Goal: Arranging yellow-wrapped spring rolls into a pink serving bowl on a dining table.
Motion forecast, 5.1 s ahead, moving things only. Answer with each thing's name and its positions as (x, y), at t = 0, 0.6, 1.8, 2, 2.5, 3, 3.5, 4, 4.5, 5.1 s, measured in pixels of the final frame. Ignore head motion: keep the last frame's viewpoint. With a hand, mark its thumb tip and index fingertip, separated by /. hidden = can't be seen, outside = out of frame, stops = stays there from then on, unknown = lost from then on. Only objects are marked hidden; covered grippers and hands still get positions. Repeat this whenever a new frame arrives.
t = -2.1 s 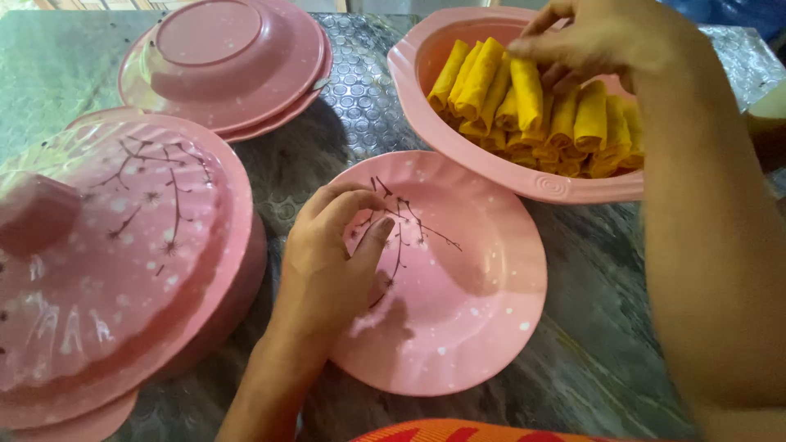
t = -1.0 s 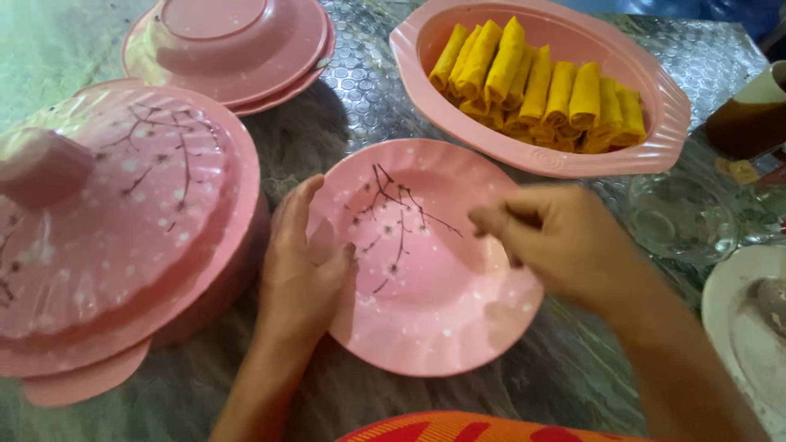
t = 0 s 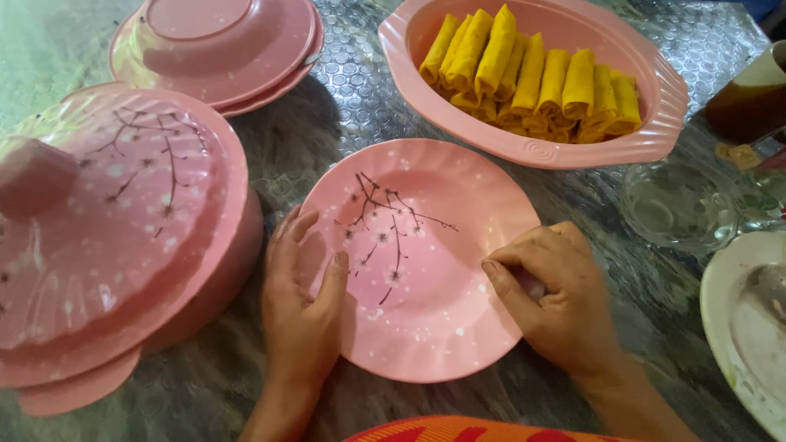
pink plate with blossom pattern: (420, 260) (420, 260) (436, 241) (440, 235) (438, 236) (435, 239) (437, 238) (441, 251) (441, 255) (448, 261)
pink oval serving bowl: (532, 79) (532, 79) (532, 79) (537, 65) (542, 62) (526, 64) (521, 73) (502, 81) (496, 85) (505, 59)
left hand: (340, 257)/(316, 214) (342, 266)/(323, 228) (351, 193)/(337, 173) (369, 184)/(345, 162) (399, 167)/(377, 150) (402, 116)/(393, 124) (415, 139)/(412, 134) (420, 150)/(421, 143) (426, 182)/(426, 140) (427, 175)/(422, 154)
right hand: (490, 267)/(495, 263) (493, 273)/(500, 269) (595, 169)/(557, 190) (590, 162)/(563, 181) (583, 162)/(564, 165) (588, 155)/(572, 155) (587, 157)/(569, 146) (581, 154)/(559, 153) (578, 152)/(560, 147) (569, 145)/(552, 141)

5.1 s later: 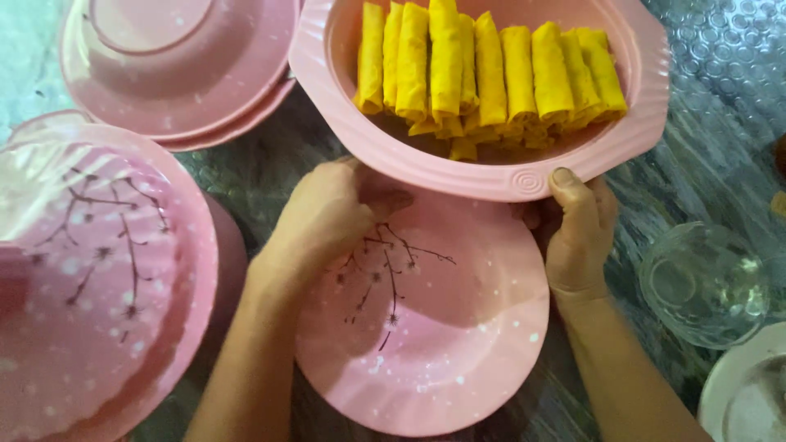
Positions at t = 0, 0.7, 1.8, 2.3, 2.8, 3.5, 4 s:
pink plate with blossom pattern: (421, 309) (421, 314) (408, 308) (395, 300) (401, 313) (426, 316) (435, 318)
pink oval serving bowl: (479, 80) (479, 95) (462, 129) stops
left hand: (398, 208)/(393, 180) (383, 129)/(360, 99) (346, 228)/(378, 185) (346, 227)/(363, 171) (363, 237)/(383, 188) (380, 245)/(371, 198) (383, 252)/(374, 203)
right hand: (564, 175)/(545, 164) (560, 195)/(538, 190) (510, 230)/(509, 226) (478, 254)/(474, 231) (504, 240)/(497, 233) (558, 254)/(542, 250) (682, 208)/(674, 177)

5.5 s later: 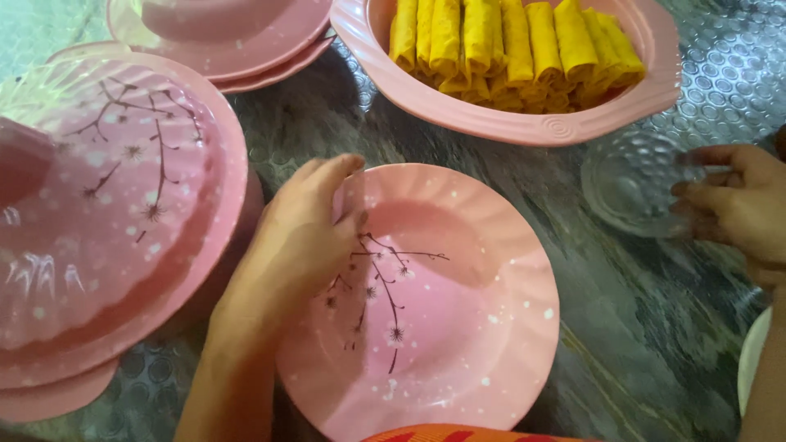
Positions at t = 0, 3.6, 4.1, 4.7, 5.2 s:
pink plate with blossom pattern: (418, 304) (452, 309) (448, 308) (450, 308) (493, 327)
white plate with spoon: (754, 356) (707, 293) (648, 293) (600, 294) (489, 314)
left hand: (359, 207)/(356, 159) (381, 216)/(376, 180) (372, 220)/(364, 186) (432, 204)/(416, 182) (398, 224)/(396, 192)
right hand: (683, 188)/(685, 164) (722, 182)/(705, 173) unknown

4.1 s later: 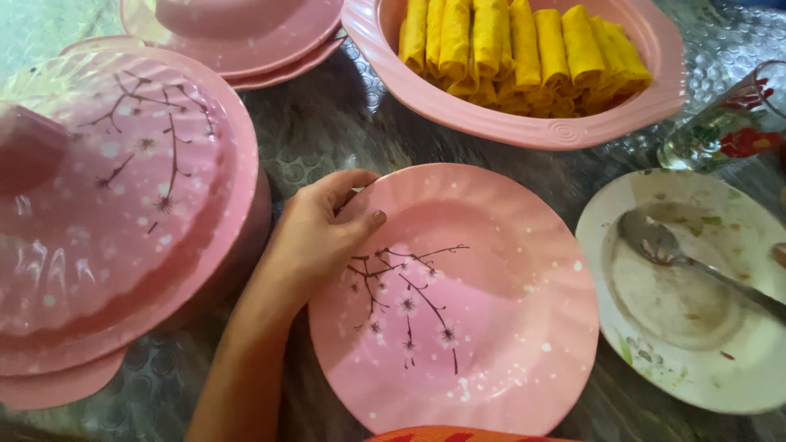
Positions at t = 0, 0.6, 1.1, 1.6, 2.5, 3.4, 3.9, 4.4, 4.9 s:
pink plate with blossom pattern: (452, 303) (457, 304) (498, 327) (458, 309) (542, 330) hidden hidden hidden (716, 7)
white plate with spoon: (647, 292) (599, 293) (493, 304) (459, 290) (537, 310) hidden hidden hidden (722, 4)
left hand: (379, 216)/(372, 183) (439, 201)/(423, 180) (405, 221)/(404, 189) (349, 215)/(356, 197) (389, 234)/(403, 211) (518, 239)/(542, 249) (547, 202)/(559, 214) (582, 203)/(584, 215) (567, 193)/(569, 206)

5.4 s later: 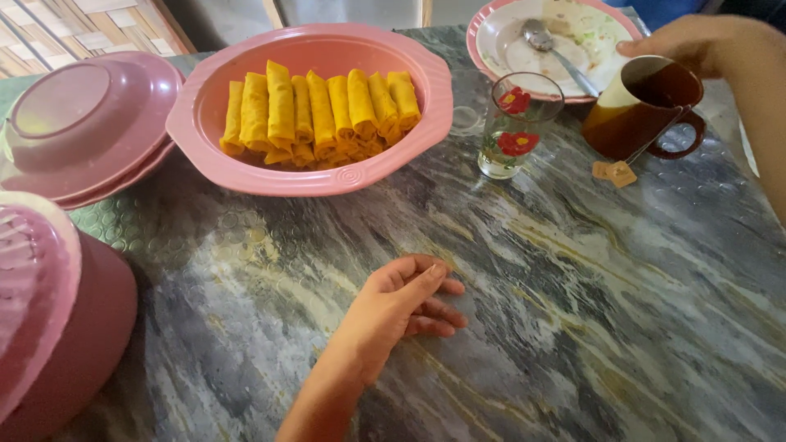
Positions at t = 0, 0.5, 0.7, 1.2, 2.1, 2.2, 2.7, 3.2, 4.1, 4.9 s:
pink plate with blossom pattern: (555, 47) (550, 109) stops
pink oval serving bowl: (311, 110) (311, 110) (311, 110) (321, 141) (307, 140) (306, 140) (303, 142) (299, 144) (297, 157) (295, 152)
white plate with spoon: (556, 43) (548, 107) stops
left hand: (435, 267)/(449, 274) (424, 277)/(438, 276) (384, 265)/(399, 266) (274, 202)/(293, 198) (301, 205)/(335, 222) (301, 205)/(336, 222) (296, 205)/(349, 229) (355, 231)/(372, 234) (332, 220)/(369, 243) (317, 216)/(341, 224)
right hand: (624, 52)/(634, 74) (569, 85)/(541, 88) (419, 219)/(429, 250) (425, 180)/(418, 210) (390, 199)/(380, 235) (387, 201)/(377, 236) (384, 203)/(375, 239) (383, 208)/(375, 242) (381, 230)/(385, 255) (424, 183)/(411, 212)

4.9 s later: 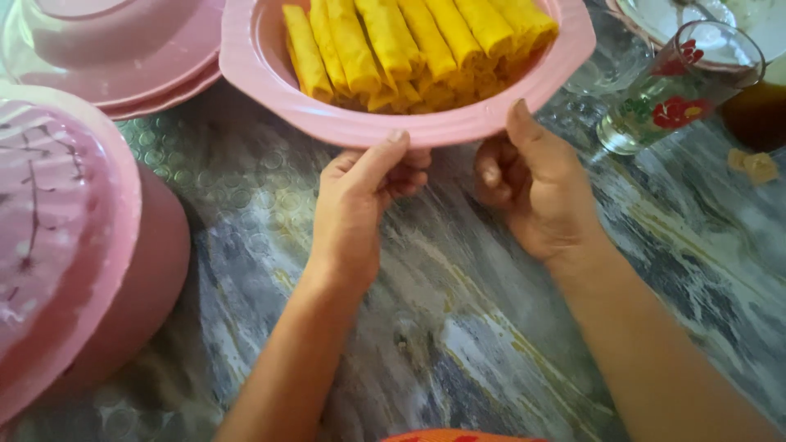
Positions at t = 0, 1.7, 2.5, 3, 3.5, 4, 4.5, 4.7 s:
pink oval serving bowl: (408, 44) (367, 43) stops
yellow spring roll with pointed end: (384, 37) (384, 37) (355, 46) (350, 49) (357, 42) (366, 43) (357, 57) (360, 47)
yellow spring roll: (351, 44) (351, 44) (317, 50) (301, 25) (313, 34) stops
left hand: (395, 136)/(416, 149) (376, 183)/(378, 210) (337, 130)/outside (325, 112)/outside (322, 125)/outside (314, 131)/outside (338, 78)/outside (374, 88)/outside

